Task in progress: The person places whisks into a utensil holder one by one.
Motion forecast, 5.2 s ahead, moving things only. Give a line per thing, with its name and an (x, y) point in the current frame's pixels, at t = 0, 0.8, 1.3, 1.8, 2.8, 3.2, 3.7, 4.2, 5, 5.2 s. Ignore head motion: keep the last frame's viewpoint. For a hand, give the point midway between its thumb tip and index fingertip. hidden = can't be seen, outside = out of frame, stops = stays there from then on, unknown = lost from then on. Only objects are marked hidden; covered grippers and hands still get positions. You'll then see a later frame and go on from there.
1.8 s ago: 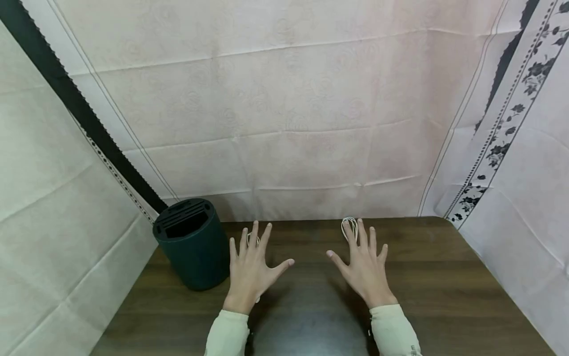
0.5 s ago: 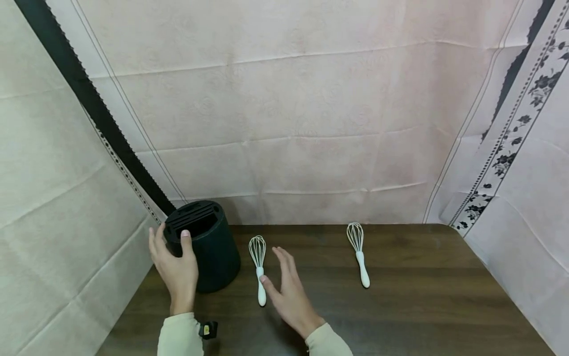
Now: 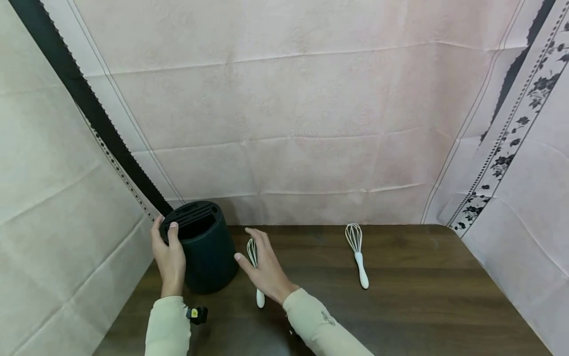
dark green cylindrical utensil holder: (201, 248) (207, 246) (211, 249) (220, 258) (253, 262) (267, 261) (288, 258) (307, 256) (323, 247) (324, 247)
left hand: (163, 218) (171, 217) (177, 218) (189, 224) (223, 229) (240, 226) (261, 222) (282, 221) (299, 211) (296, 206)
right hand: (238, 240) (212, 219) (211, 226) (222, 235) (255, 243) (271, 242) (293, 239) (314, 238) (333, 229) (335, 228)

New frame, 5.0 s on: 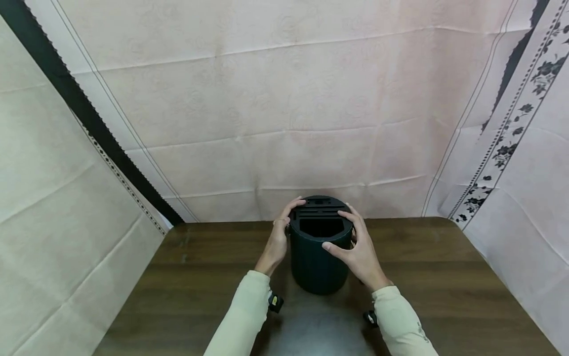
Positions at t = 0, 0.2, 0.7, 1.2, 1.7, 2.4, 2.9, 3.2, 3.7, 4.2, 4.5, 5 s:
small white whisk: (255, 270) (255, 270) (255, 270) (287, 225) (281, 229) (259, 252) (258, 253) (258, 253) (259, 253) (259, 250) (262, 244) (264, 227)
left hand: (294, 208) (291, 204) (274, 216) (283, 227) (257, 222) (252, 228) (244, 241) (253, 251) (259, 255) (259, 249) (261, 242) (264, 226)

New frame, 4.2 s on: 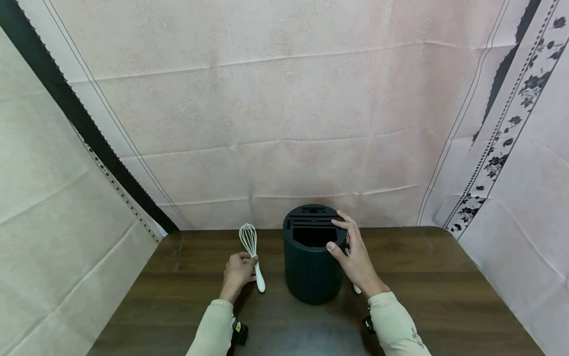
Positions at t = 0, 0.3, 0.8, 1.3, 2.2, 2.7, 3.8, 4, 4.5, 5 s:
small white whisk: (254, 257) (257, 251) (259, 235) (260, 226) (266, 206) (276, 204) (299, 229) (300, 229) (301, 235) (305, 238)
left hand: (254, 256) (256, 250) (259, 234) (260, 224) (265, 204) (276, 203) (298, 220) (298, 216) (298, 210) (304, 219)

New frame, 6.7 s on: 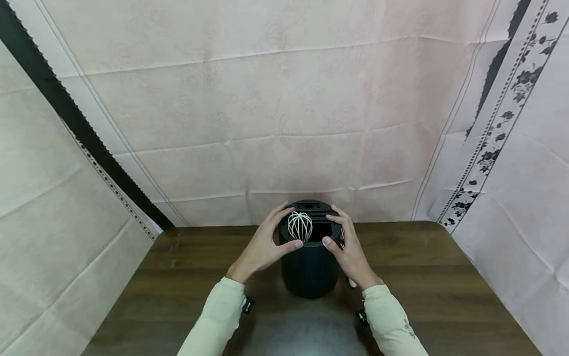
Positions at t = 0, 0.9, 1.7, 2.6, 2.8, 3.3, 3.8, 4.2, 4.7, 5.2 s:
small white whisk: (347, 251) (347, 251) (347, 251) (346, 252) (348, 251) (347, 242) (346, 234) (346, 232) stops
right hand: (322, 226) (320, 222) (348, 240) (342, 252) (345, 250) (346, 236) (346, 227) (346, 223) (359, 211) (357, 208)

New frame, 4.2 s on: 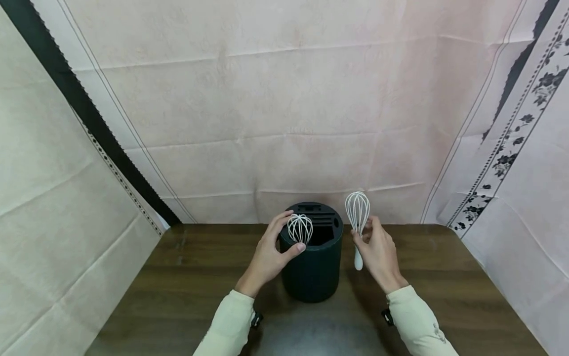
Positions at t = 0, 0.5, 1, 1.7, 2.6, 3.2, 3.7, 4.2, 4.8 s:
small white whisk: (358, 233) (363, 232) (364, 231) (367, 213) (347, 204) (334, 218) (329, 228) (328, 234) (322, 239)
right hand: (356, 224) (371, 213) (370, 209) (371, 188) (360, 178) (339, 195) (331, 208) (328, 214) (320, 222)

